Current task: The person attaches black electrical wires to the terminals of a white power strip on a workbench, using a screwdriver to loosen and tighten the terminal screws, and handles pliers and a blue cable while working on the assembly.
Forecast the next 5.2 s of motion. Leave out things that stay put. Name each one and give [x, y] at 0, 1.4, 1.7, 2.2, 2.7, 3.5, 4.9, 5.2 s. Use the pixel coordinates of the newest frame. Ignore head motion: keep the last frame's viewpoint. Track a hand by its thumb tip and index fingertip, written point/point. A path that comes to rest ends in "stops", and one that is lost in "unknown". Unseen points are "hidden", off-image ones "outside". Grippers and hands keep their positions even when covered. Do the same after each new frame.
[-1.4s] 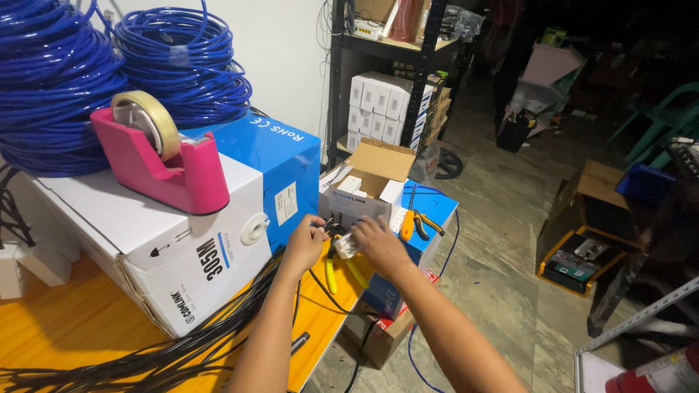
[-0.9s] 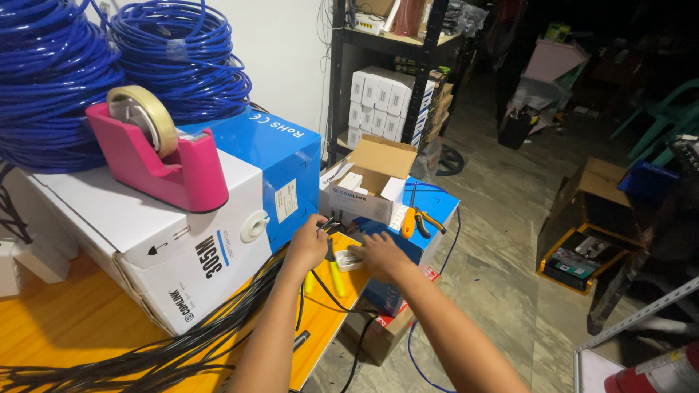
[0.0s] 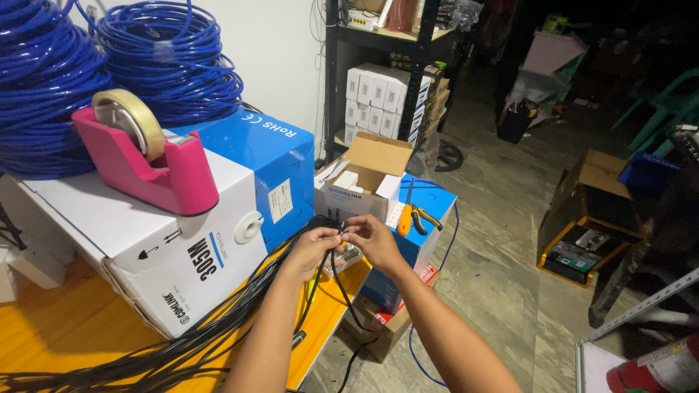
orange-handled screwdriver: [405, 214] [405, 214] [405, 214] [405, 214] [405, 214] [405, 214] [387, 207] [387, 208]
black electrical wires: [335, 275] [300, 292] [323, 301] [329, 310] [331, 311] [332, 312] [337, 308] [338, 308]
left hand: [338, 237]/[341, 234] [303, 233]/[307, 229] [325, 257]/[330, 252] [335, 268]/[336, 259] stops
right hand: [345, 237]/[348, 225] [342, 268]/[338, 235] [353, 269]/[355, 244] [349, 272]/[348, 248] [349, 271]/[348, 248] [367, 235]/[369, 227] [404, 183]/[419, 168] [399, 186]/[413, 170]

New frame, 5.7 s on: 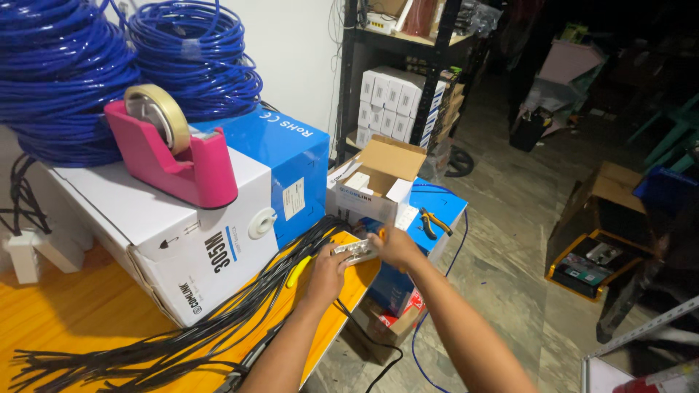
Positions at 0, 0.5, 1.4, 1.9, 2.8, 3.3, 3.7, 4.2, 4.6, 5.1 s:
white power strip: [356, 252] [351, 240] [353, 227] [349, 266] [349, 266] [349, 266] [349, 266] [348, 264] [344, 262] [350, 255]
orange-handled screwdriver: [381, 238] [387, 266] [384, 252] [374, 262] [395, 240] [392, 253] [388, 255] [384, 267] [376, 277] [380, 277]
black electrical wires: [341, 306] [340, 300] [333, 278] [334, 273] [342, 274] [336, 282] [336, 285] [330, 288] [330, 300] [335, 305]
left hand: [346, 265]/[349, 252] [345, 256]/[350, 242] [329, 239]/[330, 230] [329, 228]/[336, 225] [354, 214]/[356, 223] [348, 232]/[350, 247] [340, 229]/[347, 239] [330, 251]/[326, 242] [331, 254]/[331, 249] [338, 262]/[337, 258]
right hand: [369, 232]/[379, 230] [368, 232]/[370, 232] [361, 217]/[368, 214] [350, 245]/[355, 245] [370, 235]/[372, 227] [359, 247]/[362, 242] [355, 249]/[357, 243] [357, 248]/[361, 243] [356, 249]/[362, 252] [365, 246]/[369, 248]

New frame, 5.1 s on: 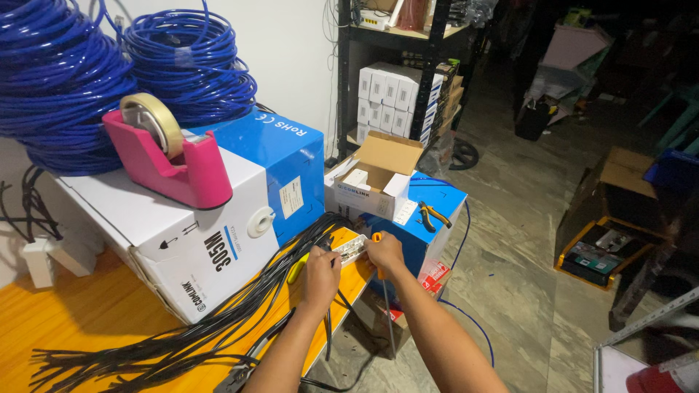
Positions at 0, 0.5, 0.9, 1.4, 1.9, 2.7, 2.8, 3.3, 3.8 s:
white power strip: [351, 251] [352, 250] [353, 250] [353, 250] [354, 249] [348, 244] [348, 243] [382, 206] [404, 204]
orange-handled screwdriver: [381, 272] [386, 267] [393, 243] [386, 201] [385, 201] [377, 213] [377, 221] [415, 256] [422, 249]
black electrical wires: [337, 300] [341, 300] [342, 301] [344, 301] [344, 302] [353, 303] [354, 302] [363, 290] [381, 271]
left hand: [339, 258]/[338, 254] [342, 259]/[341, 258] [342, 258]/[342, 259] [342, 262]/[341, 259] [343, 260]/[342, 257] [343, 270]/[340, 268] [345, 265]/[342, 263] [378, 236]/[377, 225] [401, 225]/[384, 206]
right hand: [366, 241]/[370, 243] [371, 233]/[378, 238] [385, 209]/[390, 201] [391, 178]/[405, 160] [388, 180]/[401, 164] [370, 204]/[388, 183] [375, 213]/[396, 191] [399, 224]/[402, 222] [403, 215]/[408, 221]

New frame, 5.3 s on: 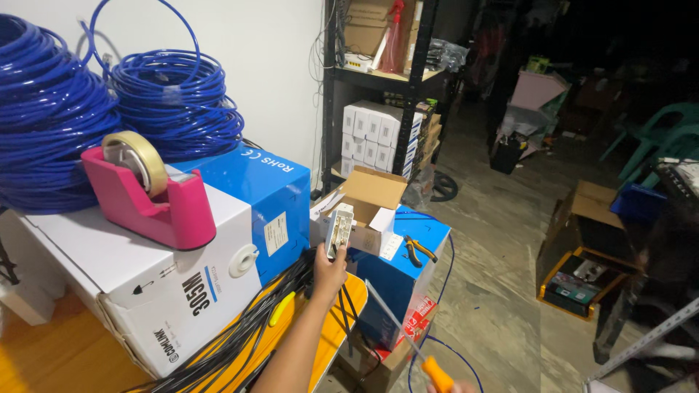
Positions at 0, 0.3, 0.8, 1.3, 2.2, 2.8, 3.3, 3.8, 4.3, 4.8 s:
orange-handled screwdriver: [430, 365] [414, 321] [407, 312] [402, 306] [402, 304] [398, 288] [381, 266] [374, 265] [372, 262] [379, 263]
right hand: [446, 374]/[447, 364] [426, 347]/[433, 334] [413, 328]/[421, 318] [409, 325]/[417, 315] [409, 320]/[415, 312] [402, 301]/[419, 296] [388, 270]/[405, 270] [380, 277]/[400, 268] [374, 273]/[392, 262] [383, 268]/[404, 268]

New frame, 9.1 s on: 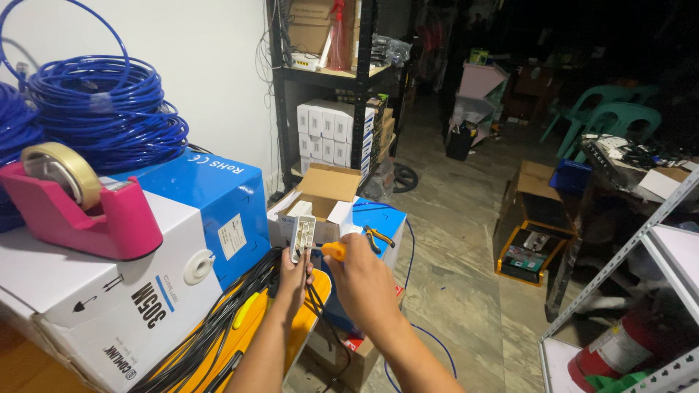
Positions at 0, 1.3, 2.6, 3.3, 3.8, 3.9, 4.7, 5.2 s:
white power strip: [303, 238] [322, 233] [322, 239] [309, 236] stops
orange-handled screwdriver: [329, 249] [330, 270] [351, 266] [350, 244] [351, 244] [351, 243] [338, 253] [337, 254]
left hand: [307, 249]/[304, 246] [317, 261]/[322, 243] [321, 258]/[326, 247] [310, 255]/[313, 242] [311, 255]/[313, 242] [311, 255]/[313, 242] stops
right hand: [328, 257]/[344, 241] [320, 249]/[328, 251] [340, 243]/[349, 235] [357, 252]/[381, 236] [358, 252]/[382, 236] [358, 252]/[381, 236] [341, 260]/[365, 256] [342, 262]/[363, 246]

